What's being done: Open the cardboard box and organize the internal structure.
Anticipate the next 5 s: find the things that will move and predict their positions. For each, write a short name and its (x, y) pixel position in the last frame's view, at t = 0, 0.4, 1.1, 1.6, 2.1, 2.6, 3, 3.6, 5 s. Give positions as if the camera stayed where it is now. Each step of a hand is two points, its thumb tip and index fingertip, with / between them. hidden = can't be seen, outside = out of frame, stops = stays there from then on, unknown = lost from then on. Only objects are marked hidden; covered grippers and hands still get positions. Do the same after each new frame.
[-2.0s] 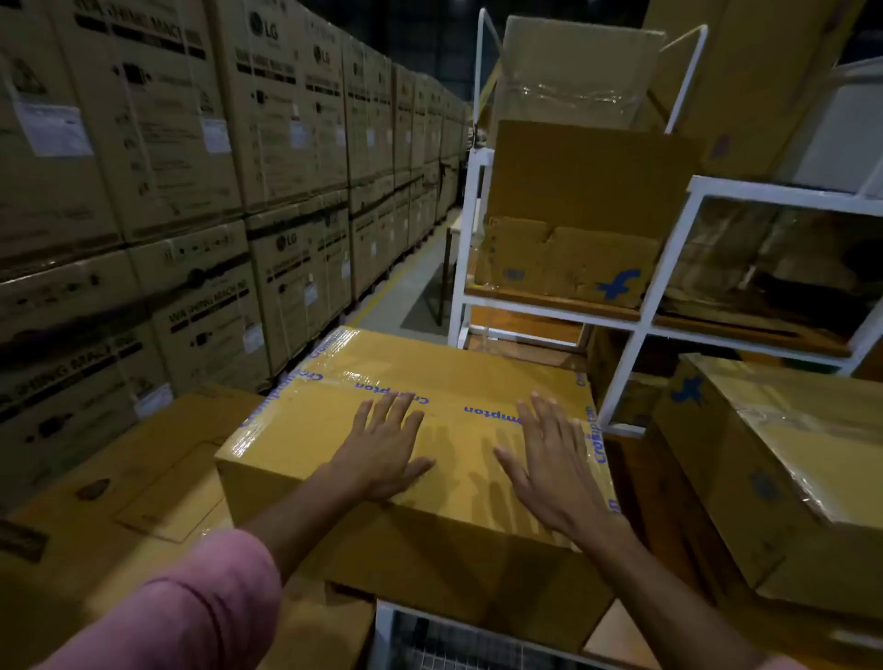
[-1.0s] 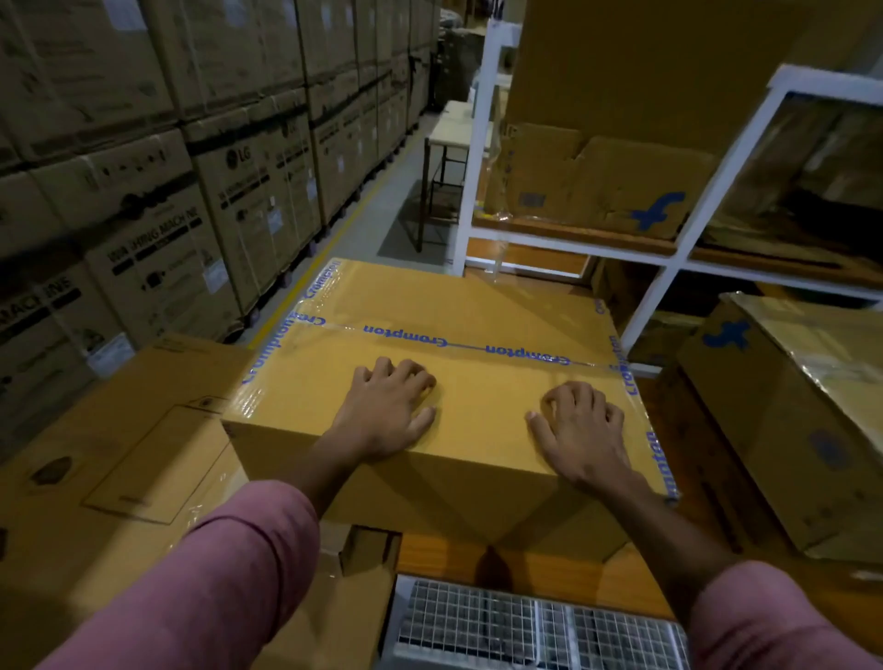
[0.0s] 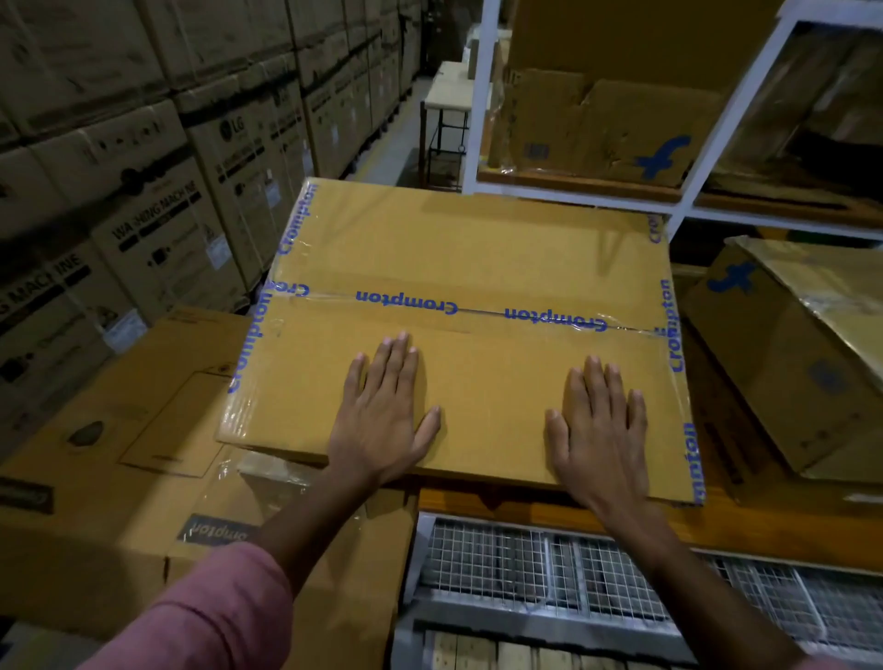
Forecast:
large cardboard box with Crompton tape: (469, 325) (475, 333) (470, 321) (473, 336) (480, 329) (476, 291) (476, 300) (484, 320) (503, 359)
left hand: (434, 405)/(406, 347) (427, 429)/(401, 367) (429, 418)/(406, 356) (424, 444)/(401, 383) (433, 436)/(409, 381) (443, 395)/(419, 343) (439, 402)/(417, 353) (445, 343)/(427, 287) (406, 351)/(391, 308)
right hand: (557, 412)/(582, 373) (524, 443)/(550, 394) (518, 433)/(546, 387) (520, 451)/(546, 411) (520, 441)/(546, 401) (513, 398)/(536, 358) (511, 408)/(532, 368) (522, 382)/(539, 344) (646, 371)/(668, 320)

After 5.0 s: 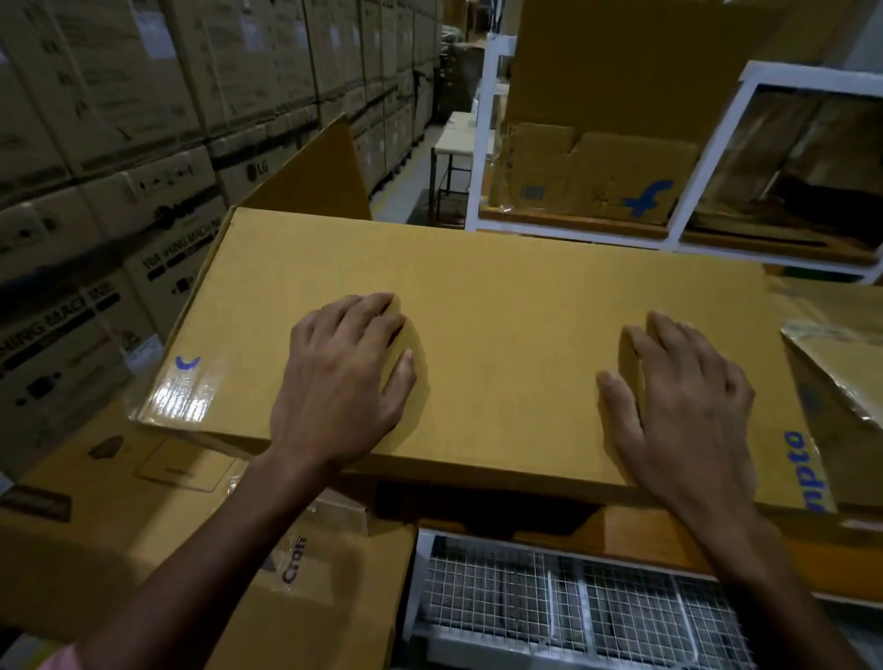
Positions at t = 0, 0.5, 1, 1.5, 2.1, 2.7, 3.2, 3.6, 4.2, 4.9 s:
large cardboard box with Crompton tape: (490, 366) (455, 387) (440, 385) (445, 385) (428, 389) (442, 386) (447, 381) (446, 388) (450, 395) (458, 391)
left hand: (405, 356)/(393, 321) (393, 465)/(375, 416) (396, 428)/(378, 402) (358, 377)/(343, 363) (328, 363)/(310, 354) (424, 376)/(401, 353) (424, 378)/(406, 353) (421, 386)/(404, 359) (417, 391)/(402, 362) (420, 386)/(400, 347)
right hand: (614, 377)/(636, 335) (536, 506)/(554, 468) (488, 427)/(497, 414) (442, 387)/(450, 369) (438, 384)/(448, 364) (438, 384)/(450, 366) (535, 376)/(546, 357) (533, 389)/(548, 370) (520, 392)/(538, 371) (499, 345)/(501, 346)

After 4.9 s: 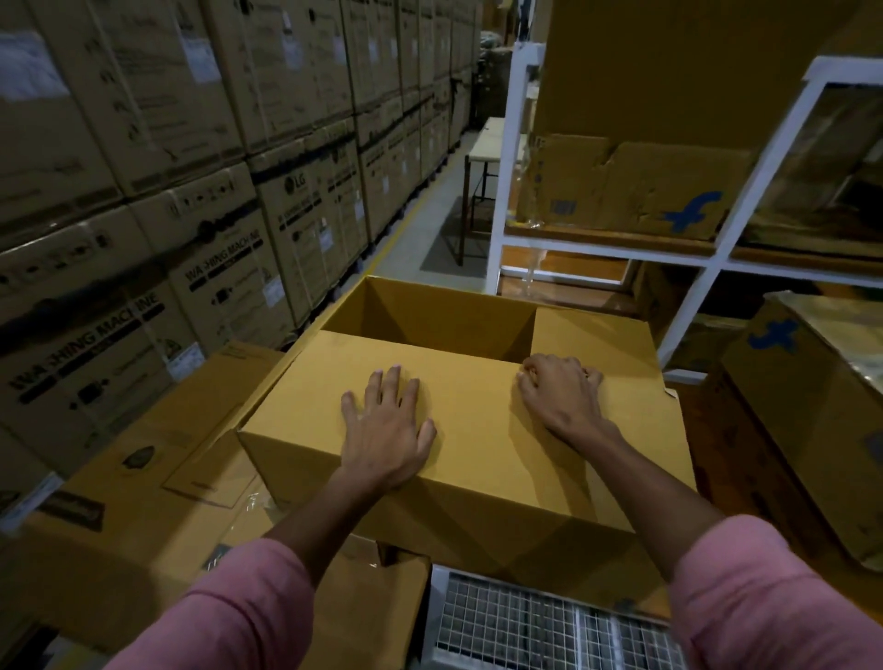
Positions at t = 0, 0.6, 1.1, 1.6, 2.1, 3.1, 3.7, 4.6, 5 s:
large cardboard box with Crompton tape: (476, 421) (489, 433) (462, 436) (473, 428) (457, 423) (431, 432) (422, 439) (427, 434) (420, 437)
left hand: (434, 417)/(416, 373) (481, 304)/(446, 327) (457, 449)/(446, 416) (433, 500)/(422, 478) (413, 497)/(405, 477) (524, 422)/(487, 422) (574, 420)/(575, 424) (580, 533)/(533, 502) (578, 527)/(532, 512)
right hand: (522, 373)/(525, 372) (532, 381)/(521, 381) (476, 491)/(467, 458) (452, 516)/(453, 481) (429, 512)/(435, 485) (431, 500)/(458, 503) (587, 480)/(604, 445) (655, 497)/(650, 457) (666, 502)/(663, 466)

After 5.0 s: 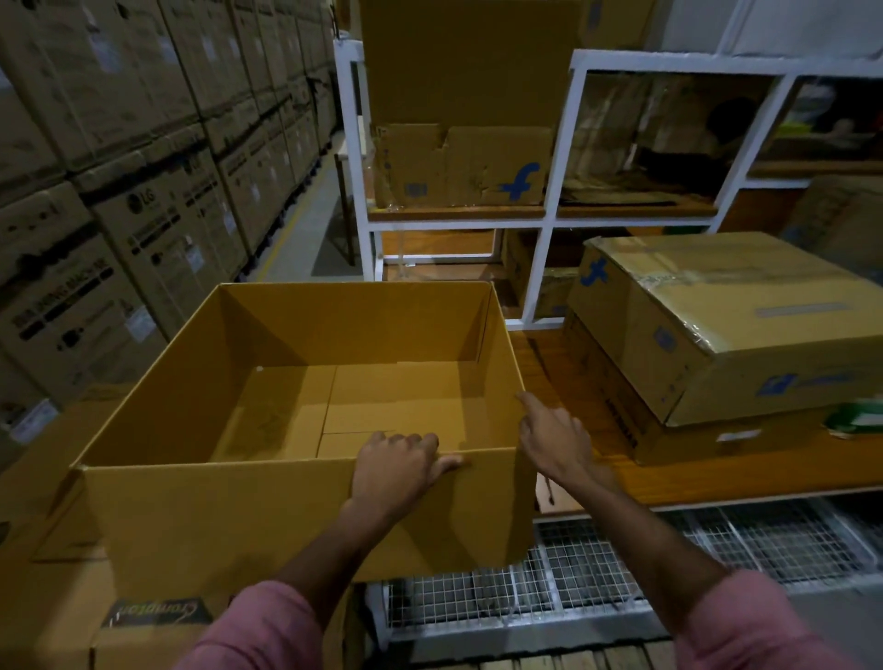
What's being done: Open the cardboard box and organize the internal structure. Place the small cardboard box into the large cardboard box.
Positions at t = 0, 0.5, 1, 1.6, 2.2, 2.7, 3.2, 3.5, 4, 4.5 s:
large cardboard box with Crompton tape: (324, 428) (315, 431) (358, 389) stops
small Flipkart cardboard box: (724, 325) (724, 325) (724, 325) (715, 341) (692, 341) (659, 345) (641, 348) (641, 349) (645, 310) (648, 260)
left hand: (457, 452)/(423, 455) (525, 408)/(509, 372) (714, 311)/(704, 274) (734, 296)/(678, 276) (678, 262)/(643, 256) (666, 256)/(634, 251) (642, 253)/(611, 243) (640, 251)/(605, 240) (657, 210)/(618, 188) (678, 203)/(664, 134)
right hand: (524, 416)/(520, 389) (531, 391)/(537, 364) (713, 299)/(707, 276) (781, 304)/(775, 293) (782, 263)/(781, 266) (768, 252)/(769, 254) (747, 255)/(747, 254) (739, 251)/(740, 243) (780, 210)/(783, 189) (807, 206)/(875, 139)

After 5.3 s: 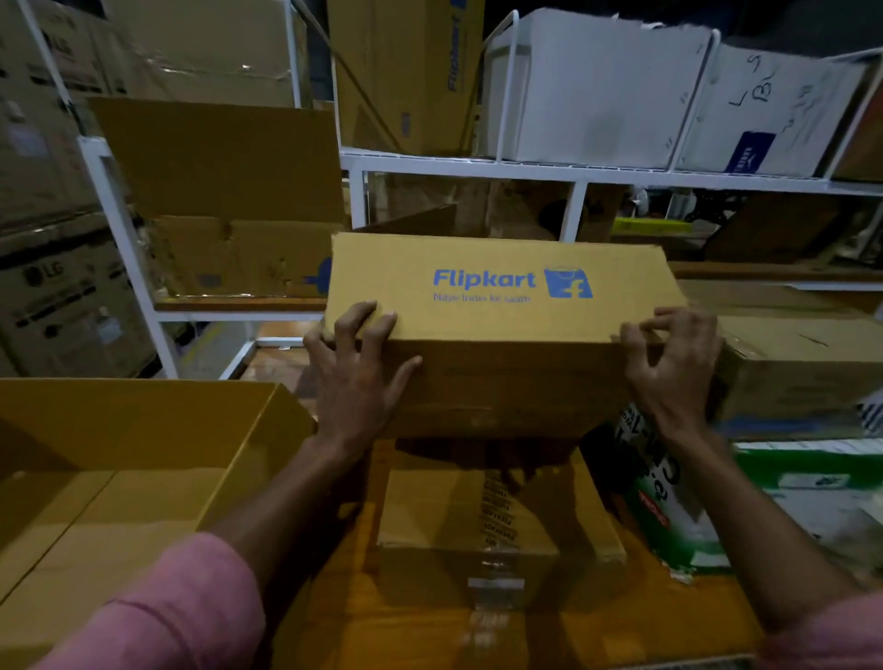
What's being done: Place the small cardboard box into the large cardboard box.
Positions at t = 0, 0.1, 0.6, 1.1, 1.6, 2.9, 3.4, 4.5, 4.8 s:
small Flipkart cardboard box: (497, 332) (502, 343) (511, 422) (508, 482) (505, 480) (223, 380) outside (27, 549) (36, 543)
left hand: (415, 357)/(387, 316) (411, 353)/(388, 334) (420, 433)/(405, 377) (437, 466)/(417, 441) (415, 446)/(382, 415) (62, 304)/(49, 281) outside outside outside
right hand: (629, 324)/(647, 327) (635, 336)/(662, 346) (595, 400)/(613, 370) (541, 458)/(543, 443) (569, 424)/(578, 405) (317, 295)/(353, 287) (85, 343)/(146, 333) (90, 533)/(152, 490) (103, 524)/(168, 485)

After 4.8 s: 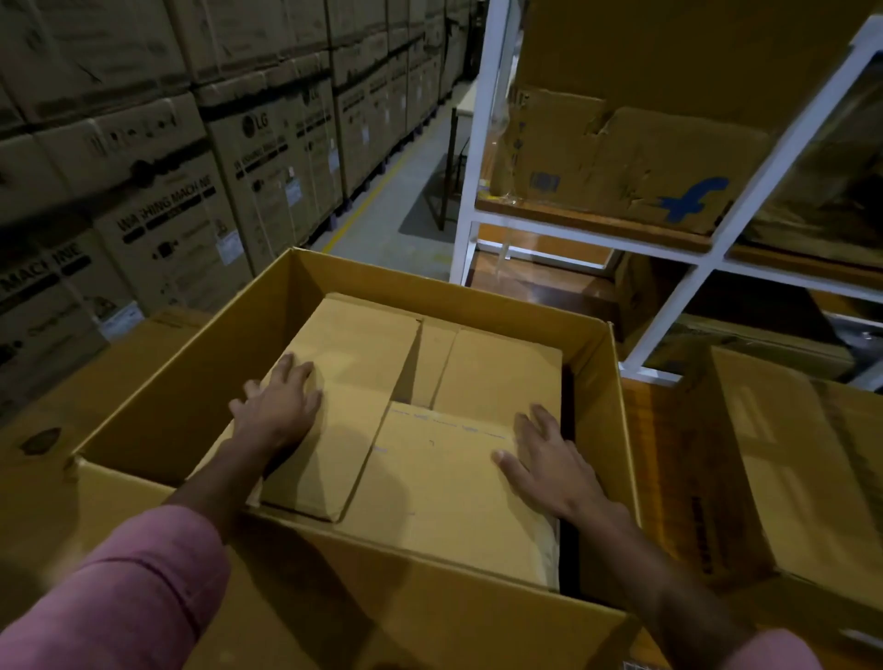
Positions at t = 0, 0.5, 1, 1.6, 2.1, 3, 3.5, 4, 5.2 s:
small Flipkart cardboard box: (414, 439) (414, 438) (407, 431) (415, 426) (405, 419) (395, 442) (395, 451) (392, 469) (461, 444)
left hand: (322, 390)/(309, 363) (324, 393)/(311, 365) (428, 446)/(437, 407) (345, 412)/(334, 362) (260, 413)/(228, 369) (378, 410)/(359, 372) (405, 443)/(383, 481) (402, 521)/(374, 552) (684, 549)/(675, 479)
right hand: (497, 450)/(518, 413) (501, 449)/(521, 414) (439, 450)/(445, 414) (320, 464)/(325, 432) (276, 449)/(245, 387) (420, 377)/(414, 385) (447, 503)/(418, 511) (418, 527)/(405, 539) (630, 440)/(631, 440)

